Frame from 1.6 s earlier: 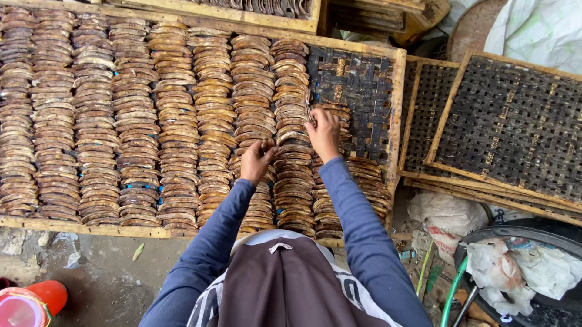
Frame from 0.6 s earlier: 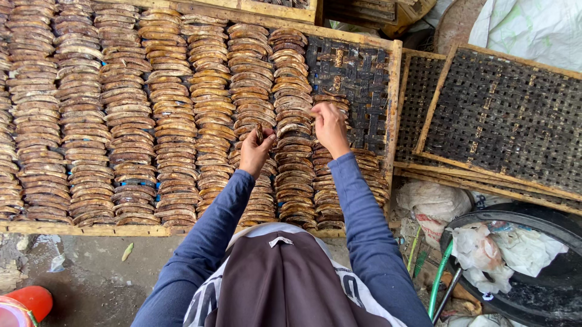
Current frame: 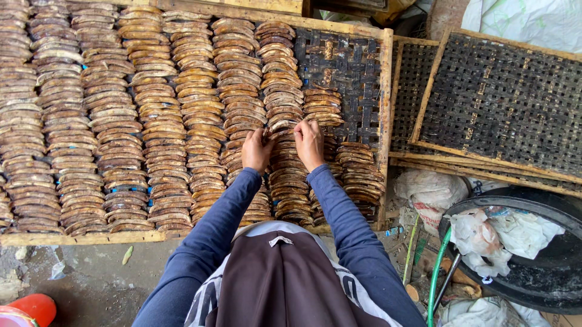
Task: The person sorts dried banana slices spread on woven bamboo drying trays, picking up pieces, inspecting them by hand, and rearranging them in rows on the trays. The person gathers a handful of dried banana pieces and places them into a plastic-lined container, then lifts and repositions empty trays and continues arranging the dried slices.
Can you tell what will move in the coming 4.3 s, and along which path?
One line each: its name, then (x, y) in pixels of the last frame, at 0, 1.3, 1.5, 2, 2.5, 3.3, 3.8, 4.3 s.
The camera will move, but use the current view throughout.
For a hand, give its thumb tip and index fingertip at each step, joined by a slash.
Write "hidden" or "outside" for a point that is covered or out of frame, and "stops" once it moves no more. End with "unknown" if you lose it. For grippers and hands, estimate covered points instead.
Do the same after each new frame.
dried banana slice: (282, 133) (304, 153) (309, 142) (322, 136) (318, 132) hidden hidden hidden
dried banana slice: (266, 136) (287, 148) (285, 151) (280, 156) (294, 154) (343, 146) (344, 141) (346, 134)
left hand: (272, 138)/(265, 133) (291, 150)/(293, 140) (286, 150)/(288, 143) (285, 156)/(287, 150) (293, 155)/(295, 147) (331, 146)/(328, 143) (336, 138)/(334, 139) (289, 151)/(288, 143)
right hand: (297, 131)/(299, 130) (317, 158)/(318, 152) (323, 141)/(323, 140) (328, 131)/(330, 131) (328, 134)/(326, 130) (359, 146)/(359, 144) (364, 145)/(359, 142) (370, 135)/(371, 132)

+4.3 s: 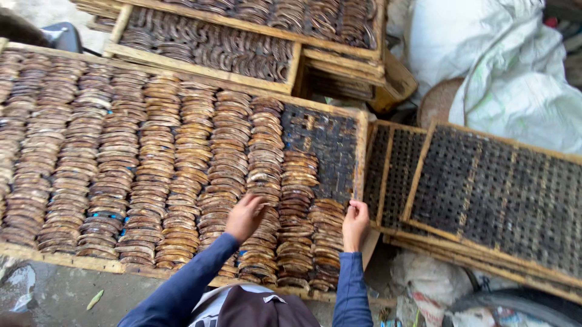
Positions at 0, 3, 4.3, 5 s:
bamboo tray of dark banana slices: (264, 16) outside (250, 39) (269, 37)
right hand: (351, 205)/(352, 203) (330, 43)/(326, 38) (323, 147)/(322, 142) (355, 120)/(354, 115)

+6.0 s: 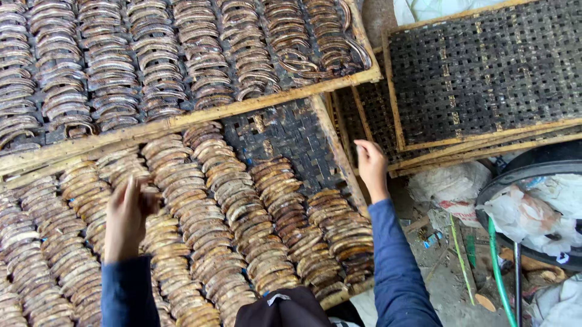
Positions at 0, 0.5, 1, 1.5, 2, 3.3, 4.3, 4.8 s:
handful of dried banana slices: (329, 36) (329, 36) (329, 36) (329, 36) (329, 36) (329, 36) (329, 36) outside
left hand: (132, 180)/(151, 181) (202, 298)/(193, 291) (273, 264)/(264, 253) (310, 193)/(295, 179) (251, 119)/(219, 100) (252, 119)/(223, 102) stops
right hand: (360, 147)/(358, 142) (393, 238)/(392, 235) (403, 230)/(403, 226) (343, 88)/(346, 79) (298, 14)/(295, 5) (403, 45)/(407, 38) outside (305, 8)/outside

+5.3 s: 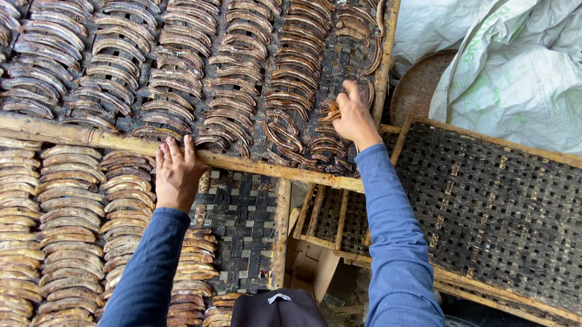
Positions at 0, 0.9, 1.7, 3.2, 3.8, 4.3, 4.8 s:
handful of dried banana slices: (332, 111) (323, 153) (208, 322) outside outside outside outside
dried banana slice: hidden hidden hidden (192, 297) (193, 197) stops
left hand: (209, 165)/(185, 134) (210, 159)/(188, 128) (202, 283)/(251, 303) (167, 313)/(177, 311) outside (147, 324)/(159, 320) (140, 323)/(154, 319)
right hand: (333, 112)/(340, 94) (330, 155)/(328, 141) (216, 299)/(222, 274) (210, 288)/(206, 282) (197, 187)/(193, 184) (200, 197)/(199, 192) (198, 192)/(194, 187)

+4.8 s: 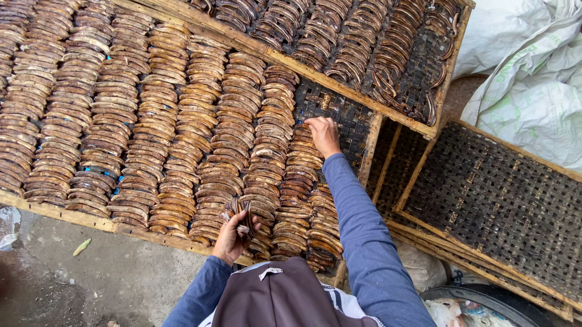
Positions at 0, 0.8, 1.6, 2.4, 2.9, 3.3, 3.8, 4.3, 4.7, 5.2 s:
handful of dried banana slices: (240, 218) (260, 183) (243, 198) (232, 206) (232, 208) (239, 205) (261, 176) (260, 174) (252, 186) (248, 195)
dried banana slice: hidden hidden (314, 143) (309, 122) (307, 124) (309, 122) (309, 122) (309, 122) hidden hidden
dried banana slice: hidden hidden hidden hidden hidden hidden hidden hidden (283, 120) (307, 119)
left hand: (242, 213)/(249, 214) (259, 181)/(268, 182) (250, 194)/(256, 195) (237, 202)/(241, 202) (237, 203)/(243, 203) (245, 198)/(251, 197) (258, 170)/(268, 166) (261, 172)/(267, 168) (254, 181)/(257, 173) (251, 190)/(255, 183)
right hand: (308, 122)/(305, 118) (265, 198)/(273, 178) (319, 140)/(317, 136) (313, 119)/(310, 117) (314, 127)/(305, 119) (321, 121)/(316, 112) (273, 185)/(279, 170) (278, 186)/(275, 179) (292, 116)/(293, 113) (319, 122)/(320, 119)

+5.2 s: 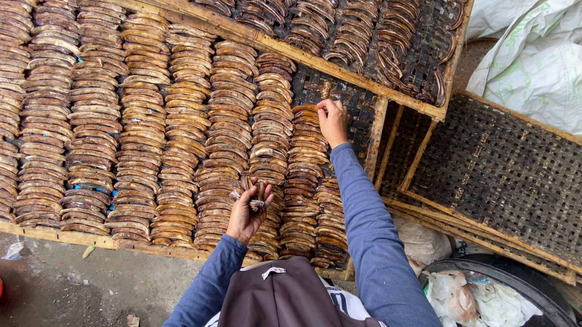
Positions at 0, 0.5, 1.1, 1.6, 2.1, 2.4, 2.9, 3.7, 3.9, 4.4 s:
handful of dried banana slices: (251, 193) (259, 177) (254, 174) (242, 196) (240, 195) (242, 195) (241, 195) (248, 179) (253, 181) (258, 179)
dried banana slice: hidden hidden (282, 166) (302, 105) (301, 100) (304, 101) stops
left hand: (253, 188)/(257, 180) (254, 173)/(261, 159) (253, 171)/(258, 157) (244, 192)/(250, 187) (241, 192)/(246, 183) (245, 192)/(249, 182) (243, 192)/(248, 187) (240, 173)/(253, 155) (245, 175)/(259, 158) (262, 179)/(268, 174)
right hand: (319, 109)/(320, 105) (274, 176)/(272, 164) (299, 153)/(297, 152) (305, 103)/(303, 99) (310, 98)/(298, 97) (311, 99)/(296, 97) (325, 97)/(321, 92) (267, 201)/(266, 183) (267, 198)/(271, 181) (280, 184)/(282, 172)

